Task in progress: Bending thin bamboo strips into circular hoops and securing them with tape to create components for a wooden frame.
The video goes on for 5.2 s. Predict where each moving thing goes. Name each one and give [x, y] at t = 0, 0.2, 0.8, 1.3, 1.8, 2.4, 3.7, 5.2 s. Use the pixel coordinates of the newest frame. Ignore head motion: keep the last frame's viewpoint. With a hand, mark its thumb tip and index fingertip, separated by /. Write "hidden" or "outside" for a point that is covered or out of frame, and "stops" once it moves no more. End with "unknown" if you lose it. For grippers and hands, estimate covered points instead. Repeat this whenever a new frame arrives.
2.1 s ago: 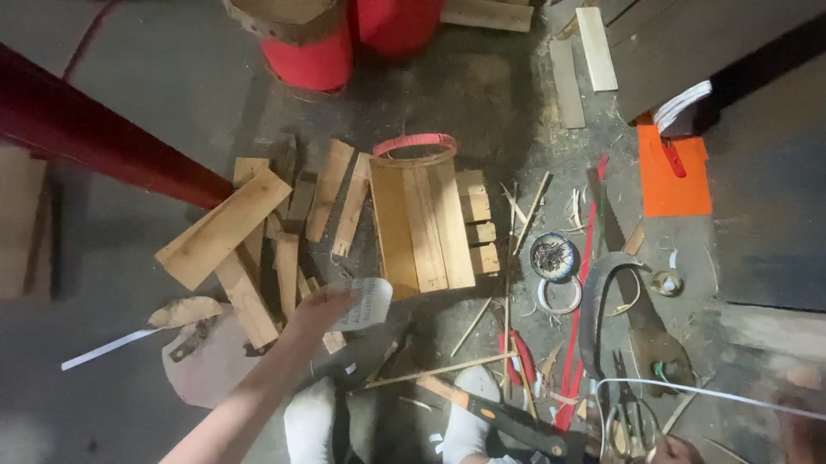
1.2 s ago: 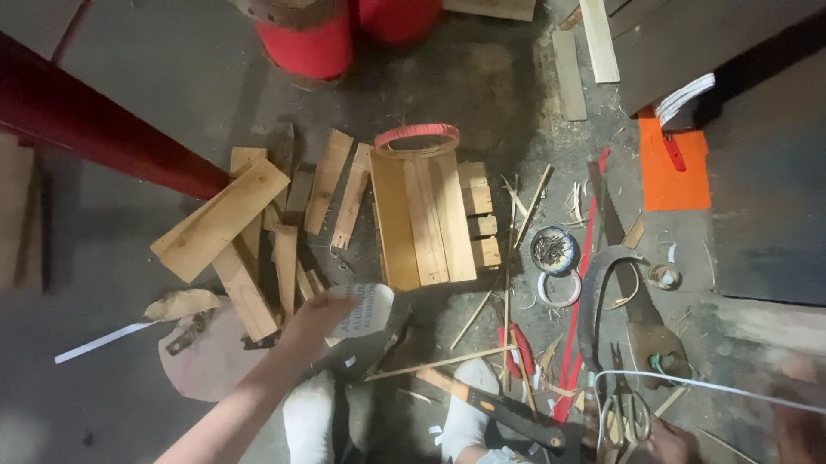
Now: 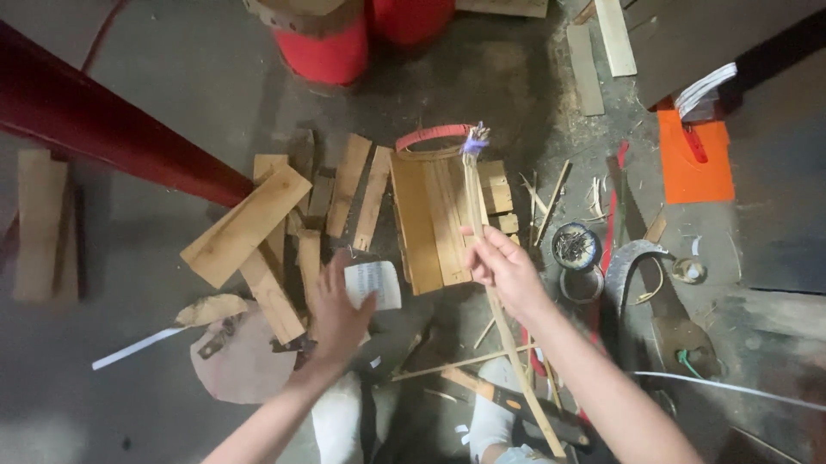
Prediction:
long thin bamboo strip: [498, 313] [483, 295] [415, 272] [428, 298] [429, 317] [427, 337] [362, 381] [312, 371]
purple string: [475, 143] [491, 100] [597, 225] [569, 242] [562, 252] [565, 263] [514, 322] [488, 333]
left hand: [379, 291]/[348, 253] [442, 325]/[432, 287] [384, 307]/[398, 310] [364, 327]/[365, 314] [367, 350]/[367, 340] [380, 357]/[374, 346] [428, 374]/[419, 375] [387, 366]/[408, 326]
right hand: [478, 242]/[465, 228] [475, 209]/[456, 202] [468, 250]/[462, 244] [562, 253]/[540, 233] [563, 264]/[548, 249] [573, 272]/[561, 261] [529, 322]/[526, 317] [530, 330]/[531, 306]

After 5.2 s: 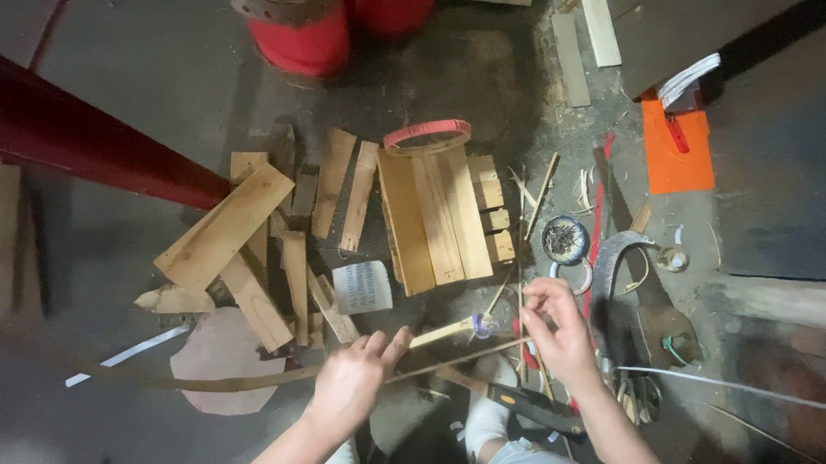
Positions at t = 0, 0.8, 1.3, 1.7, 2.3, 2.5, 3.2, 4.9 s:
long thin bamboo strip: [303, 374] [296, 368] [342, 384] [343, 388] [343, 377] [341, 370] [347, 372] [351, 364]
purple string: [481, 324] [477, 314] [491, 321] [482, 320] [469, 292] [454, 284] [447, 276] [458, 264]
left hand: [381, 363]/[400, 321] [393, 348]/[393, 315] [409, 364]/[411, 368] [405, 370]/[405, 389] [392, 354]/[391, 372] [382, 345]/[382, 365] [382, 343]/[380, 366] [396, 328]/[398, 351]
right hand: [522, 318]/[523, 295] [492, 336]/[489, 333] [537, 305]/[530, 314] [518, 323]/[516, 289] [488, 350]/[491, 352] [551, 321]/[542, 318] [562, 348]/[565, 338] unknown

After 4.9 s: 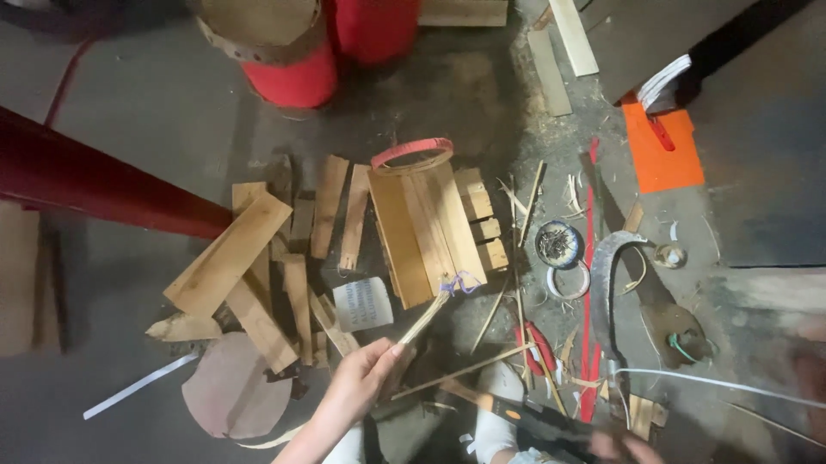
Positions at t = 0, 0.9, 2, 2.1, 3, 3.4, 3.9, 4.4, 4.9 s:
long thin bamboo strip: [355, 387] [363, 384] [366, 394] [365, 393] [322, 383] [349, 397] [353, 399] [316, 394] [292, 390]
large metal scissors: hidden [480, 357] [491, 364] [491, 367] [533, 379] [550, 347] [568, 339] stops
purple string: [456, 285] [451, 273] [466, 299] [469, 299] [398, 291] [449, 308] [468, 323] [470, 360] [481, 335]
left hand: [398, 350]/[401, 373] [400, 346]/[401, 368] [406, 367]/[404, 387] [409, 368]/[405, 389] [349, 365]/[351, 366] [386, 373]/[382, 395] [402, 379]/[398, 399] [384, 396]/[393, 381] [386, 374]/[388, 356]

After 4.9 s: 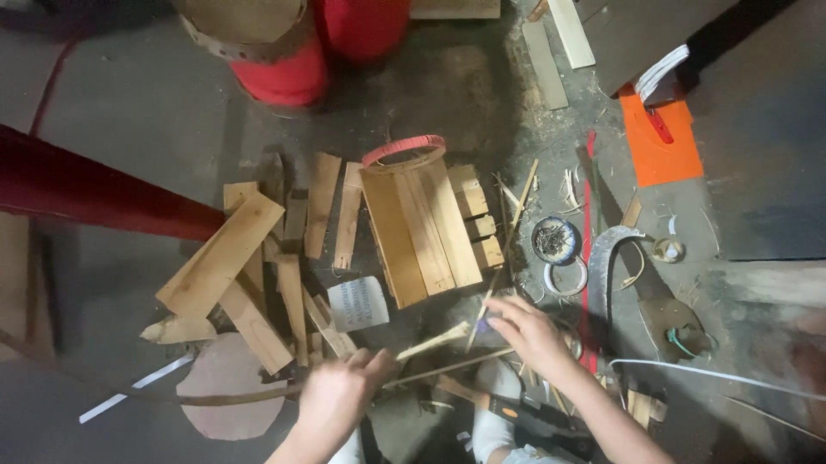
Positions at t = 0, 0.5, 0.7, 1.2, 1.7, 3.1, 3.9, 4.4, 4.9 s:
long thin bamboo strip: [284, 393] [362, 324] [382, 268] [346, 302] [346, 298] [300, 317] [349, 288] [350, 262] [349, 276]
curved billhook knife: [598, 284] [598, 284] [598, 284] [598, 284] [598, 284] [598, 284] [541, 255] [541, 214] [532, 206]
left hand: [378, 372]/[381, 354] [369, 329]/[360, 326] [258, 319]/[192, 315] [277, 289]/[296, 282] [265, 295]/[288, 283] [313, 313]/[324, 315] [343, 290]/[354, 280] [407, 257]/[414, 244] [403, 270]/[413, 260]
right hand: [494, 327]/[484, 304] [533, 323]/[524, 303] [549, 319]/[545, 300] [527, 330]/[521, 311] [529, 316]/[529, 284] [606, 368]/[618, 349] [559, 340]/[565, 326] [558, 300]/[551, 312] [551, 312]/[564, 307]

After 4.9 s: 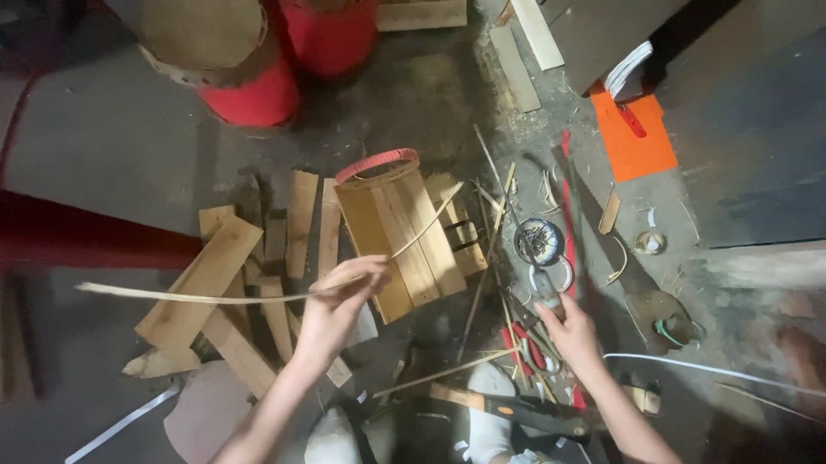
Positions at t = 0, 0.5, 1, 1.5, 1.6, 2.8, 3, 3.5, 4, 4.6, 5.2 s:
long thin bamboo strip: [323, 291] [354, 285] [357, 270] [357, 267] [353, 260] [363, 257] [356, 257] [334, 319] [418, 365] [436, 297] [441, 231]
curved billhook knife: [508, 206] [531, 234] [483, 208] [469, 205] [469, 205] [464, 201] [485, 186] [490, 234] [492, 245] stops
left hand: [377, 281]/[387, 271] [341, 299]/[361, 276] [365, 267]/[372, 242] [381, 258]/[378, 248] [377, 250]/[374, 241] [379, 256]/[378, 251] [370, 251]/[372, 246] [317, 326]/[332, 323] [406, 367]/[413, 362] [294, 324]/[316, 294] [286, 245]/[328, 250]
right hand: [534, 310]/[547, 304] [547, 322]/[547, 321] [513, 292]/[510, 311] [505, 283]/[503, 302] [506, 282]/[502, 301] [502, 276]/[500, 294] [519, 277]/[513, 298] [524, 301]/[534, 301] [523, 297]/[531, 279] [474, 281]/[460, 291] [474, 210]/[468, 214]

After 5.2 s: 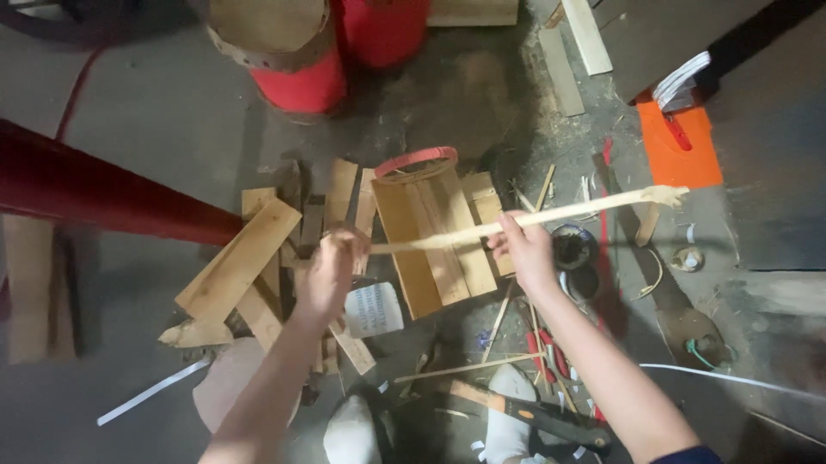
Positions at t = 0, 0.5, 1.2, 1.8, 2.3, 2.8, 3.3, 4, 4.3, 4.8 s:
long thin bamboo strip: [471, 233] [459, 179] [445, 174] [440, 173] [464, 210] [463, 249] [429, 287] [343, 253] [361, 263] [361, 279]
left hand: [319, 235]/[358, 243] [375, 185]/[373, 199] [380, 172]/[381, 177] [387, 167]/[385, 175] [425, 302]/[420, 305] [400, 404]/[411, 406] [348, 408]/[349, 407] [418, 355]/[405, 365] [398, 326]/[415, 343] [378, 327]/[424, 321]
right hand: [505, 215]/[497, 218] [469, 171]/[467, 174] [464, 166]/[465, 169] [464, 170]/[464, 164] [481, 206]/[473, 204] [546, 244]/[539, 207] [609, 297]/[583, 295] [444, 334]/[438, 350] [427, 345]/[420, 350] [406, 363]/[403, 369]

